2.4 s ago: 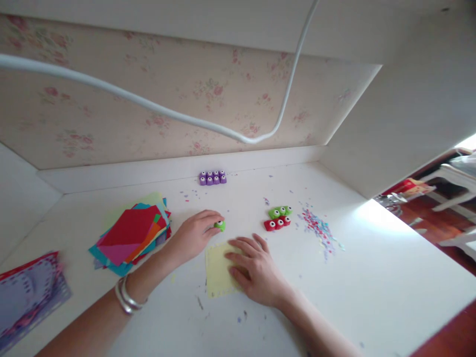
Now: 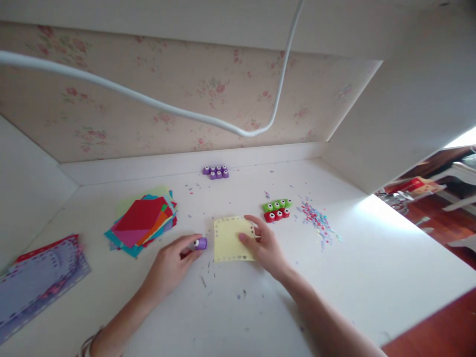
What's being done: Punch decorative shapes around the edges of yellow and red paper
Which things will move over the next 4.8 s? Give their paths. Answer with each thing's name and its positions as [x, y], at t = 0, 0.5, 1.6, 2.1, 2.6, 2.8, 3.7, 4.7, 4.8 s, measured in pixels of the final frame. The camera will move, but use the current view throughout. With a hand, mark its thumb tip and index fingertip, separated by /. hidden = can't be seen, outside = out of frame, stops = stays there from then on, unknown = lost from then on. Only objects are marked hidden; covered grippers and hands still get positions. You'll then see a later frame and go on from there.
yellow paper square: [234, 239] [229, 243] [229, 244] [228, 247] [224, 250] stops
purple craft punch: [200, 243] [201, 249] [202, 250] [203, 252] [205, 252] [206, 252] [205, 249] stops
left hand: [198, 249]/[202, 237] [201, 256]/[204, 243] [202, 256]/[206, 244] [203, 256]/[207, 242] [203, 260]/[205, 246] [202, 259]/[205, 248] [200, 257]/[206, 247] [199, 255]/[204, 249] [198, 257]/[204, 251]
right hand: [241, 234]/[243, 219] [234, 238]/[238, 220] [234, 239]/[238, 222] [234, 243]/[235, 226] [234, 248]/[230, 231] [232, 252]/[225, 243] [221, 259]/[211, 252] [208, 256]/[198, 254] [206, 256]/[198, 256]

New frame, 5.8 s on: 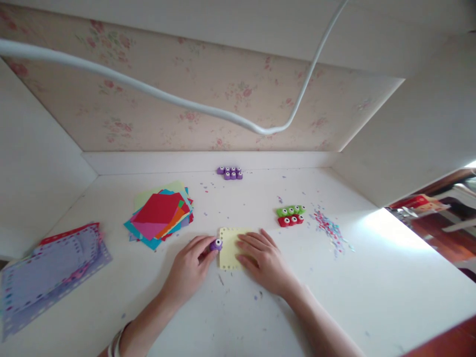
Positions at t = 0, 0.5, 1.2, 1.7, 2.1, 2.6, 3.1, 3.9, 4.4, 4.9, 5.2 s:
yellow paper square: [234, 248] [234, 248] [234, 248] [234, 248] [234, 248] [234, 248] [234, 248] [234, 248] [234, 248] [245, 246] [250, 238]
purple craft punch: [216, 245] [225, 254] [269, 218] [297, 202] stops
purple craft punch: [239, 176] [239, 176] [239, 176] [239, 176] [239, 176] [239, 176] [239, 176] [241, 183] [221, 246] stops
left hand: [215, 250]/[218, 239] [222, 260]/[223, 242] [223, 265]/[228, 252] [221, 261]/[228, 257] [221, 260]/[228, 258] [220, 261]/[227, 260] [221, 262]/[229, 261] [221, 262]/[229, 261] [218, 254]/[221, 238] [223, 252]/[227, 240] [217, 251]/[220, 240]
right hand: [242, 257]/[235, 245] [240, 261]/[233, 243] [276, 219]/[272, 216] [302, 200]/[298, 202] [303, 200]/[292, 197] [311, 200]/[300, 198] [299, 193]/[289, 191] [241, 183]/[237, 182] [226, 246]/[217, 228] [253, 242]/[251, 232] [260, 232]/[261, 218]

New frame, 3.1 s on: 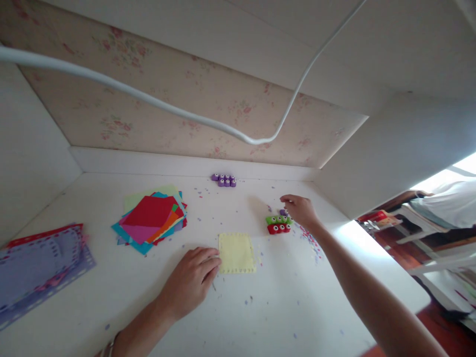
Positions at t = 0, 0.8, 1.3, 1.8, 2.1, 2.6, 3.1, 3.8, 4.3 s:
yellow paper square: [237, 253] [237, 253] [237, 253] [238, 251] [245, 243] [240, 246] [239, 246] [234, 255] [232, 253]
purple craft punch: [234, 183] [233, 191] [215, 251] [220, 250] [218, 248] [219, 250] [220, 250] stops
left hand: [216, 267]/[223, 266] [216, 266]/[223, 265] [212, 258]/[217, 242] [218, 257]/[221, 245] [212, 255]/[215, 245] [213, 256]/[217, 245] [214, 257]/[219, 247] [218, 262]/[222, 251] [217, 263]/[223, 250]
right hand: [287, 203]/[279, 201] [235, 190]/[231, 190] [221, 250]/[213, 232] [246, 248]/[243, 238] [253, 237]/[254, 225] [248, 240]/[250, 226] [248, 240]/[250, 227] [243, 258]/[240, 237] [241, 261]/[234, 246]

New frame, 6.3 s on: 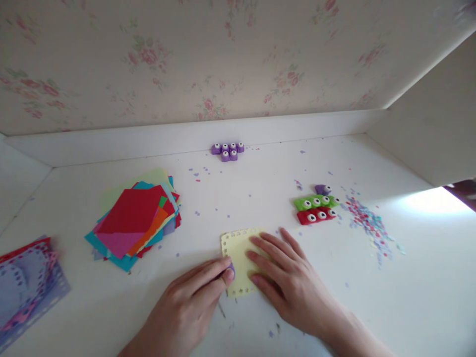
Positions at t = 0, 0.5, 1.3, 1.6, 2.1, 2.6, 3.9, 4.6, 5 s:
yellow paper square: [244, 262] [244, 262] [244, 262] [244, 262] [244, 262] [244, 262] [263, 254] [257, 249] [255, 249]
purple craft punch: [230, 271] [216, 259] [298, 204] [318, 186] [312, 190] stops
purple craft punch: [234, 156] [234, 156] [234, 156] [234, 156] [234, 156] [235, 156] [216, 252] [225, 263] [227, 265]
left hand: [218, 286]/[236, 275] [210, 272]/[212, 252] [215, 283]/[223, 264] [213, 284]/[224, 269] [211, 281]/[224, 270] [207, 278]/[221, 275] [211, 269]/[214, 254] [220, 277]/[224, 265] [222, 281]/[230, 267]
right hand: [259, 276]/[247, 257] [264, 277]/[253, 258] [313, 212]/[304, 206] [325, 184]/[320, 184] [296, 174]/[293, 168] [231, 163]/[231, 157] [272, 253]/[271, 231] [268, 250]/[273, 219] [267, 251]/[272, 217]

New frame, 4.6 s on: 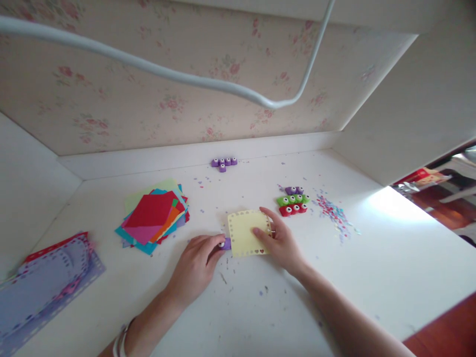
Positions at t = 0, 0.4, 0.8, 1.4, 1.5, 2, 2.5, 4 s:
yellow paper square: [248, 233] [247, 234] [242, 237] stops
right hand: [255, 228]/[259, 210] [255, 230]/[258, 208] [254, 240]/[249, 220] [252, 250]/[241, 235] [252, 250]/[241, 235] [253, 250]/[243, 237] [252, 250]/[243, 237] [243, 251]/[235, 235]

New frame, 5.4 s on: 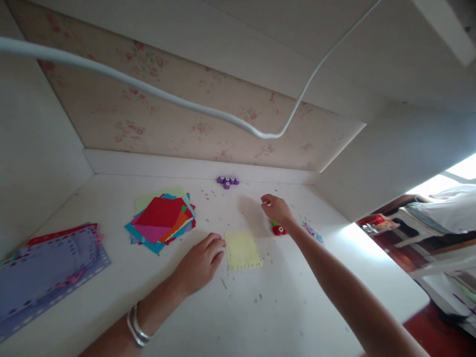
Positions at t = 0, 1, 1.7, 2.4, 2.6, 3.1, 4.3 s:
yellow paper square: [242, 250] [242, 250] [242, 250] [248, 241] [246, 237] stops
purple craft punch: [227, 185] [222, 190] [221, 242] [222, 246] [223, 247] [225, 251] [226, 251]
left hand: [220, 252]/[227, 249] [219, 248]/[224, 251] [219, 254]/[226, 235] [222, 250]/[223, 242] [223, 252]/[224, 242] [226, 255]/[228, 246] [226, 255]/[228, 246]
right hand: [264, 204]/[261, 200] [217, 194]/[217, 192] [243, 235]/[242, 216] [262, 239]/[262, 226] [259, 238]/[254, 237] stops

